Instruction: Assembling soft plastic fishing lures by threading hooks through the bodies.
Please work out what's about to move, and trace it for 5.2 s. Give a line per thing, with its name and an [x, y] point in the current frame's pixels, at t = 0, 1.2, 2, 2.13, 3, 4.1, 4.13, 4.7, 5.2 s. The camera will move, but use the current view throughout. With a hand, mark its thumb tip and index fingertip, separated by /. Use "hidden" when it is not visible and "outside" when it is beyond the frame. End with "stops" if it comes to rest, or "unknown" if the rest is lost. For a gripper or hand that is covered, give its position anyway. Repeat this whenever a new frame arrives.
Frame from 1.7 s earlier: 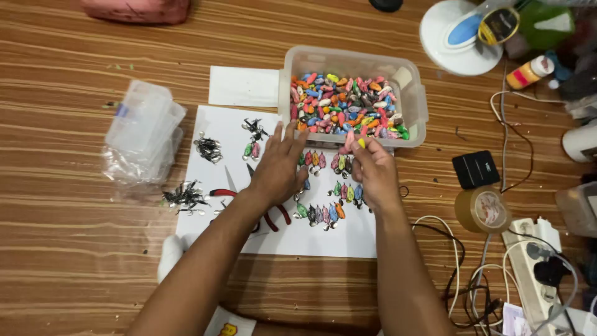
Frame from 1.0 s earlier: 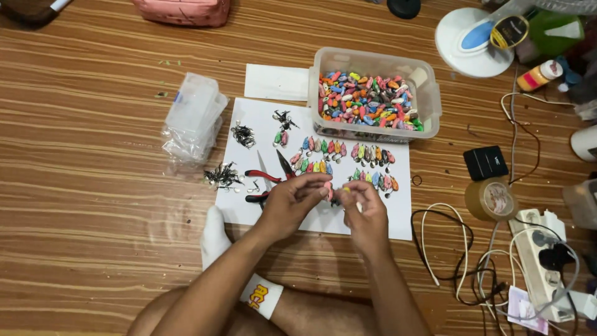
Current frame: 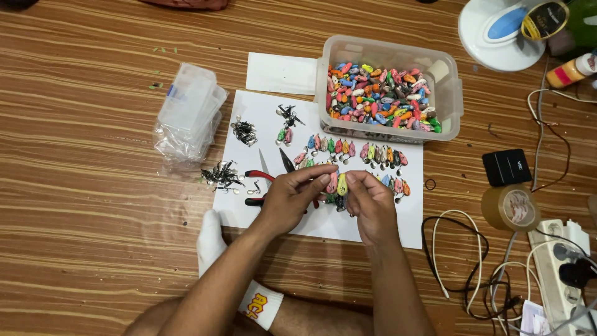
pink soft lure body: [332, 182] [316, 177] [325, 177] [327, 174] [330, 177] [346, 176] [344, 175] [315, 177] [307, 176]
yellow soft lure body: [342, 184] [329, 181] [340, 174] [346, 172] [321, 167] [321, 172] [321, 172] [351, 134] [377, 102]
white soft lure body: hidden [349, 182] [350, 180] [356, 178] [340, 175] [355, 175] [353, 175] [338, 176] [325, 176]
left hand: [325, 179]/[332, 168] [327, 184]/[326, 165] [324, 187]/[330, 164] [326, 188]/[325, 161] [327, 190]/[326, 176] [316, 183]/[316, 163] [317, 183]/[316, 164] [322, 185]/[323, 172] [321, 181]/[318, 170]
right hand: [353, 178]/[342, 176] [346, 189]/[348, 171] [341, 187]/[350, 171] [346, 184]/[356, 170] [339, 191]/[348, 167] [347, 183]/[355, 165] [344, 185]/[351, 166] [323, 185]/[320, 170] [356, 134]/[371, 111]

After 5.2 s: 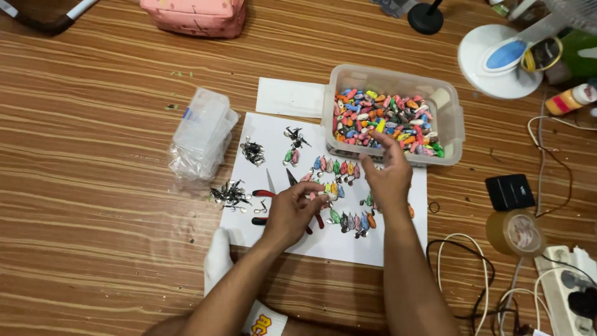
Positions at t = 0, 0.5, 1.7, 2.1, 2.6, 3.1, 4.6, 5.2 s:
pink soft lure body: [312, 196] [325, 215] [324, 216] [318, 214] [310, 212] [308, 211] [313, 191] [323, 194]
white soft lure body: [329, 196] [334, 203] [340, 208] [339, 207] [330, 204] [331, 201] [340, 203] [343, 211]
left hand: [325, 201]/[323, 190] [328, 205]/[328, 195] [325, 203]/[328, 198] [332, 206]/[338, 198] [332, 210]/[329, 193] [336, 210]/[330, 196] [305, 207]/[319, 173] [328, 199]/[321, 181]
right hand: [360, 156]/[375, 134] [341, 218]/[343, 201] [357, 214]/[358, 213] [344, 215]/[350, 208] [333, 213]/[339, 202] [338, 212]/[341, 203] [336, 210]/[352, 198] [334, 214]/[341, 202]

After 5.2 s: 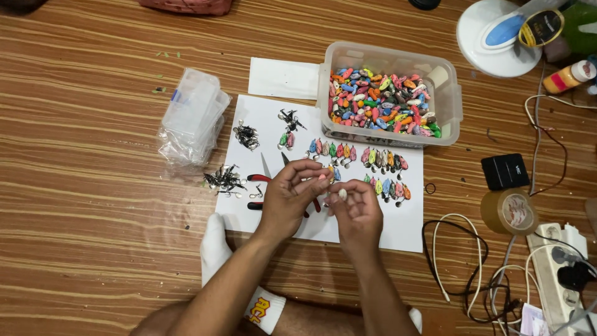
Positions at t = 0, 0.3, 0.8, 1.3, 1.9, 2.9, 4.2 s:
pink soft lure body: [322, 177] [326, 178] [328, 184] [326, 190] [334, 191] [332, 184] [329, 186]
white soft lure body: [342, 194] [341, 201] [347, 204] [347, 212] [350, 215] [350, 216] [340, 184]
left hand: [327, 182]/[320, 164] [330, 183]/[320, 169] [329, 186]/[330, 178] [327, 187]/[327, 181] [330, 183]/[337, 180] [343, 195]/[338, 178] [319, 188]/[329, 170]
right hand: [334, 197]/[341, 185] [323, 197]/[325, 183] [328, 192]/[323, 186] [332, 197]/[326, 193] [325, 199]/[331, 189] [336, 196]/[336, 190] [346, 199]/[351, 175]

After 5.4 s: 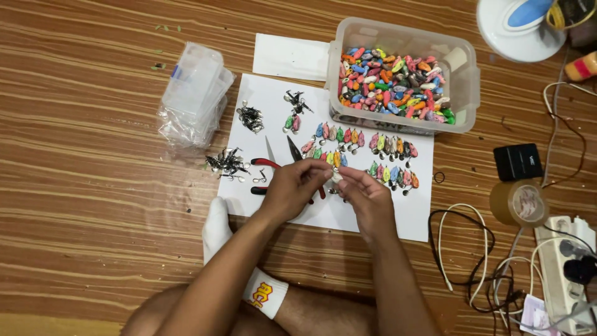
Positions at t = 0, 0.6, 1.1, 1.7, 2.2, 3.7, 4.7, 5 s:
white soft lure body: [336, 176] [349, 186] [341, 172] [328, 172] [307, 180] [342, 171] [344, 169] [348, 167]
left hand: [326, 178]/[329, 170] [339, 186]/[341, 177] [334, 163]/[333, 160] [327, 159]/[326, 161] [303, 146]/[310, 150] [341, 174]/[337, 156] [336, 181]/[341, 157] [340, 179]/[341, 156]
right hand: [341, 184]/[342, 170] [352, 197]/[350, 184] [339, 181]/[334, 181] [328, 180]/[322, 191] [306, 204]/[308, 222] [343, 181]/[341, 177] [351, 180]/[342, 177] [349, 179]/[348, 173]

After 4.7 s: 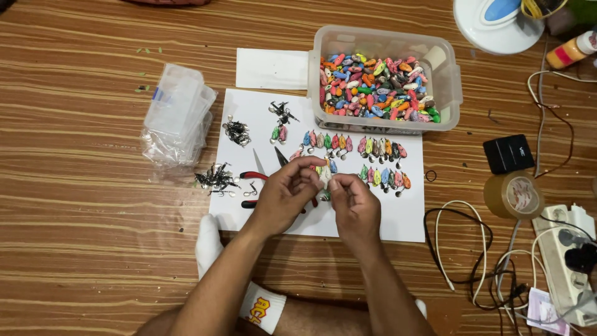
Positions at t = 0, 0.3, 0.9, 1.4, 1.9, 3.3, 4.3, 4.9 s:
white soft lure body: [325, 175] [327, 173] [327, 172] [321, 173] [308, 183] [312, 197] stops
black hook with spinner blade: hidden hidden hidden hidden hidden [292, 104] [329, 149] [326, 161]
small tangle of black hooks: [283, 114] [283, 114] [283, 114] [283, 114] [283, 114] [283, 114] [311, 153] [315, 163]
left hand: [320, 187]/[323, 164] [324, 185]/[323, 162] [321, 182]/[322, 156] [321, 185]/[320, 167] [305, 192]/[311, 178] [259, 135]/[258, 130] [307, 162]/[308, 144] [309, 173]/[309, 146]
right hand: [335, 185]/[328, 182] [333, 184]/[332, 179] [333, 187]/[332, 171] [325, 192]/[327, 175] [333, 184]/[332, 171] [297, 102]/[298, 101] [332, 154]/[334, 138] [331, 166]/[330, 161]

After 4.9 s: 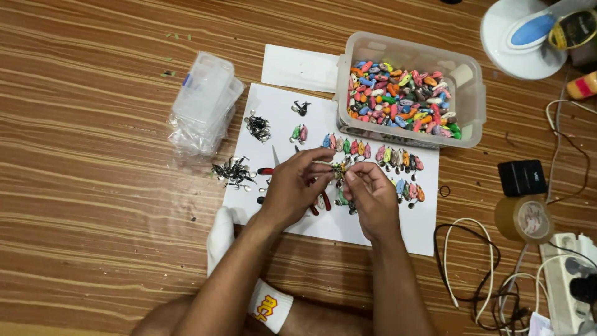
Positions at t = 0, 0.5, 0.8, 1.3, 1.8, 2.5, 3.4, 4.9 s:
black hook with spinner blade: [346, 169] [349, 170] [349, 178] [354, 171] [345, 154] [357, 199] [353, 208] [354, 201]
small tangle of black hooks: [337, 170] [334, 171] [330, 172] [296, 133] [301, 106] [309, 129] stops
small pliers with red and black handles: [281, 176] [281, 176] [281, 176] [281, 176] [281, 176] [281, 176] [287, 190] [322, 201]
left hand: [330, 179]/[334, 152] [330, 177]/[329, 153] [326, 176]/[330, 153] [291, 139]/[294, 126] [301, 119]/[304, 108] [316, 195]/[315, 179] [292, 208]/[289, 199] [332, 200]/[329, 197]
right hand: [350, 174]/[350, 169] [352, 174]/[357, 168] [344, 182]/[354, 174] [344, 175]/[344, 168] [350, 159]/[351, 155] [352, 206]/[355, 187] [360, 212]/[362, 201] [364, 211]/[360, 213]

